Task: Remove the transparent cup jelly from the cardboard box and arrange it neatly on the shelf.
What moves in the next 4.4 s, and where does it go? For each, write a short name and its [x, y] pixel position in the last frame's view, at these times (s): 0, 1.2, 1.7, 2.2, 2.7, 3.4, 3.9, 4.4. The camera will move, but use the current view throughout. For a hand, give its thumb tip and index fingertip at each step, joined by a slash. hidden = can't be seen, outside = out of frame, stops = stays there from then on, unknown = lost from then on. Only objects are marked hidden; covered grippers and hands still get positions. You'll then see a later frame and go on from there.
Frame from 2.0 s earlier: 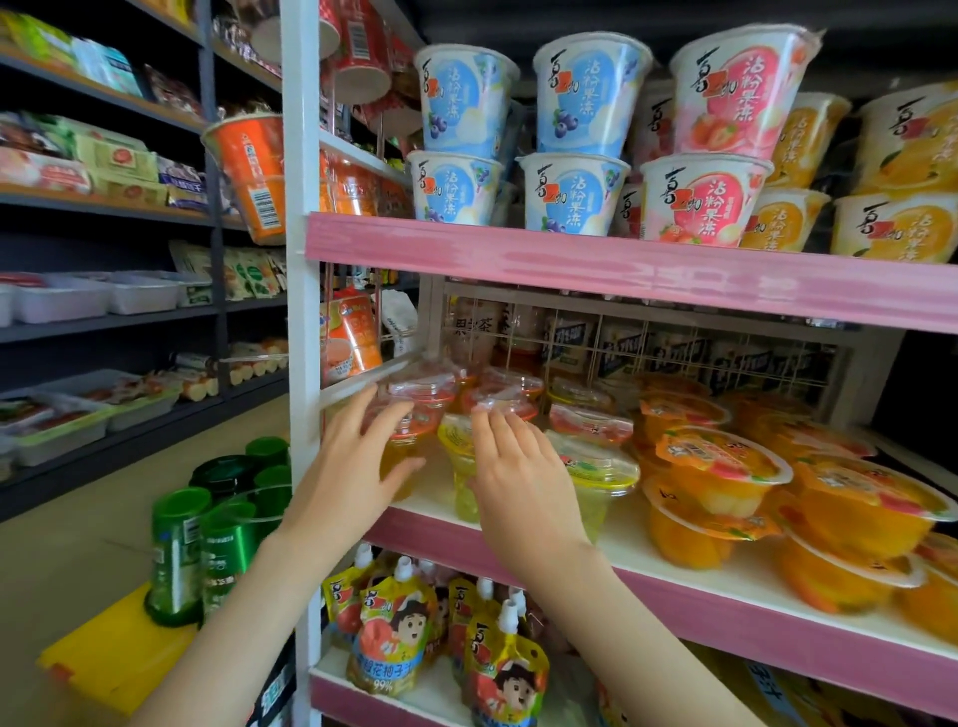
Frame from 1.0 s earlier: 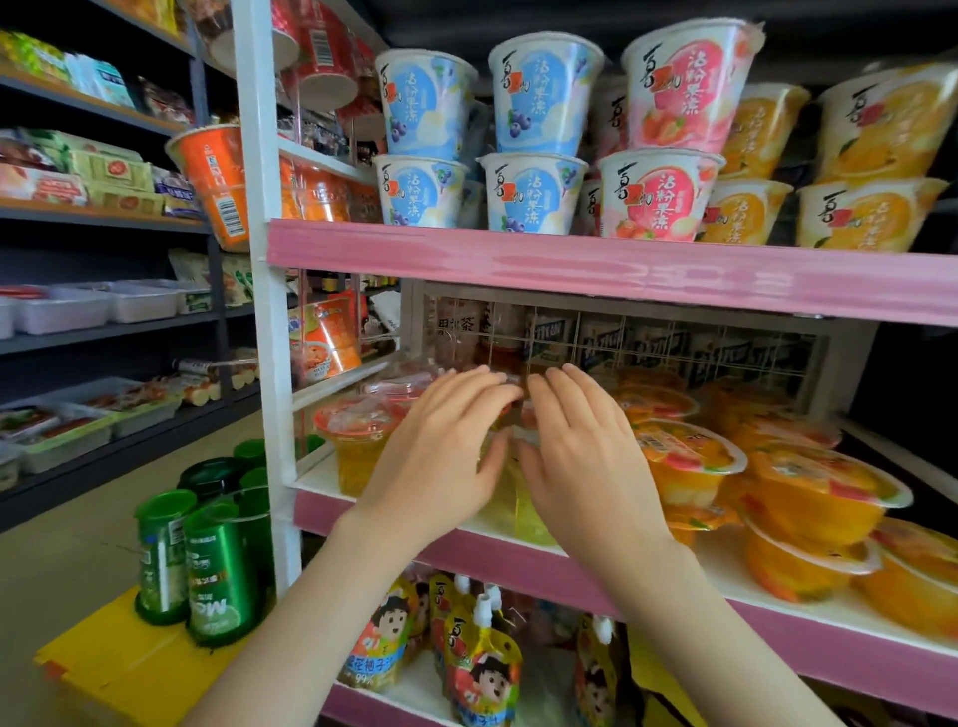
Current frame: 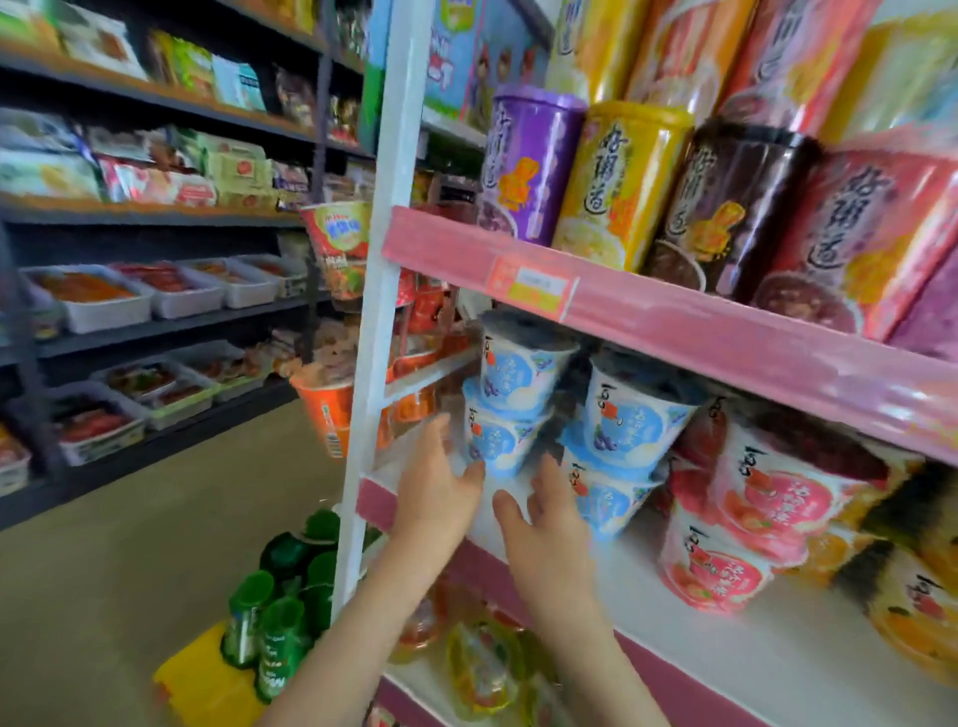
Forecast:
stack of two yellow jelly cups: [921, 577] [921, 577] [921, 577] [921, 577] [921, 577] [921, 577] outside outside
left hand: [480, 460]/[449, 408] [479, 503]/[493, 455] [549, 513]/[590, 467] [627, 564]/[643, 514] [704, 559]/[701, 475] [775, 657]/[783, 576] [956, 609]/[915, 541] outside
right hand: [497, 494]/[532, 446] [524, 520]/[533, 477] [562, 536]/[610, 465] [725, 602]/[725, 566] [725, 554]/[814, 504] [852, 637]/[904, 586] [949, 635]/outside outside

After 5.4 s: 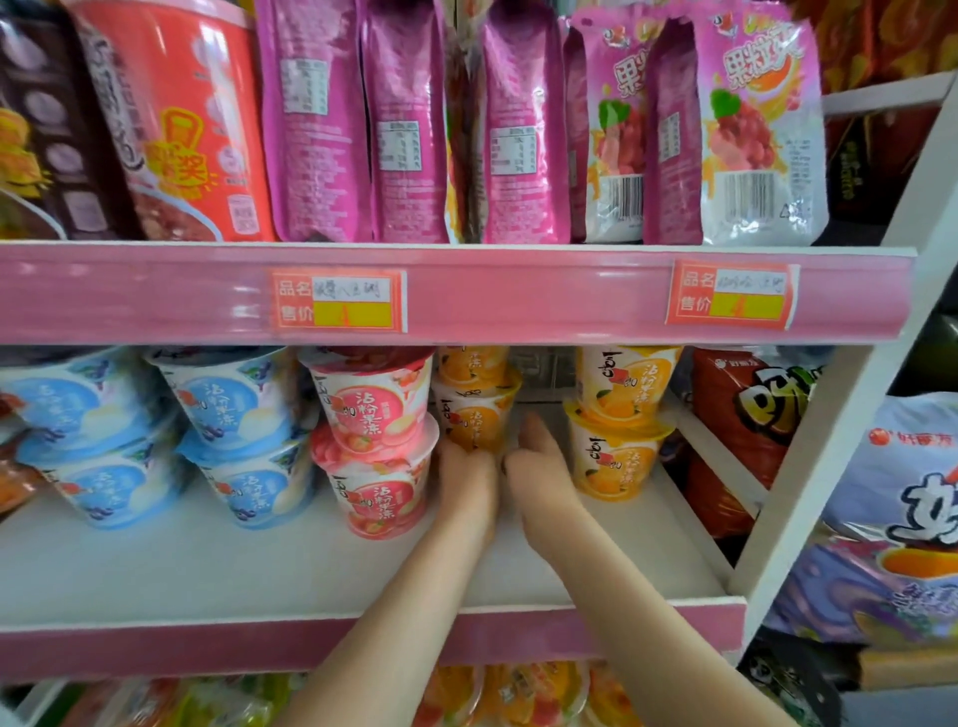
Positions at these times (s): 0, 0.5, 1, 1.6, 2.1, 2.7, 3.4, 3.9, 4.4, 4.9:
stack of two yellow jelly cups: [474, 396] [484, 391] [498, 404] [496, 428] stops
left hand: [470, 430]/[467, 414] [485, 447]/[460, 405] [495, 471]/[475, 411] [540, 559]/[509, 451] [632, 491]/[592, 418] [599, 485]/[578, 415] [577, 503]/[557, 423] [585, 506]/[564, 430] [590, 529]/[586, 474] outside
right hand: [506, 460]/[523, 413] [484, 444]/[492, 400] [483, 468]/[514, 412] [589, 538]/[574, 453] [623, 507]/[685, 433] [590, 496]/[667, 426] [591, 495]/[665, 445] [593, 501]/[657, 459] [625, 549]/[652, 488] outside

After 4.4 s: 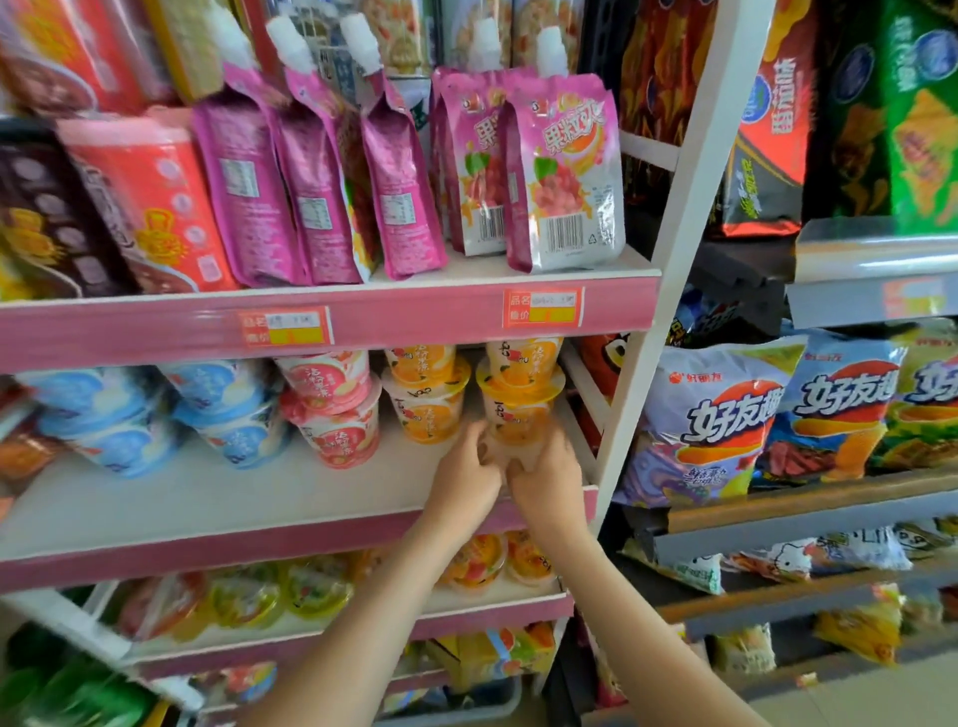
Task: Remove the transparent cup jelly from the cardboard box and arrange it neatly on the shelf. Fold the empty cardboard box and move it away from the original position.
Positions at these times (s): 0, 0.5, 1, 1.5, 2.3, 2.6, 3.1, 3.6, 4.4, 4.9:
left hand: [494, 447]/[495, 409] outside/[317, 675] outside outside outside outside outside outside outside outside
right hand: [519, 458]/[543, 416] outside/[360, 660] outside outside outside outside outside outside outside outside

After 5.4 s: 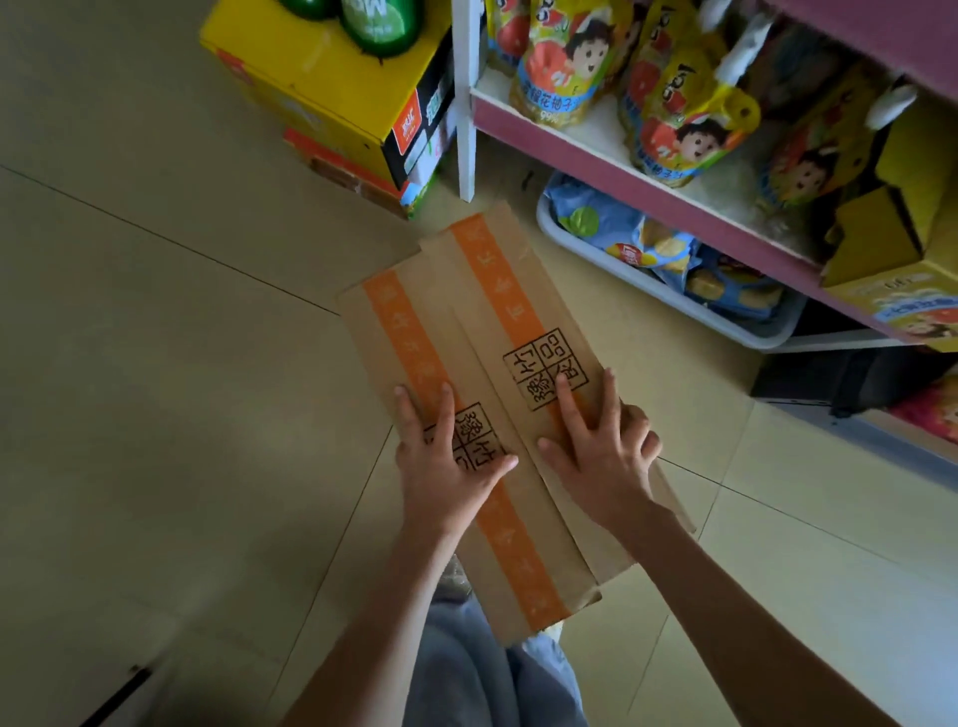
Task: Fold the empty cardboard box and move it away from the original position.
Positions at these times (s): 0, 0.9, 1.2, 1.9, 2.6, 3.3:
cardboard box with orange stripes: [501, 420] hidden hidden hidden hidden outside

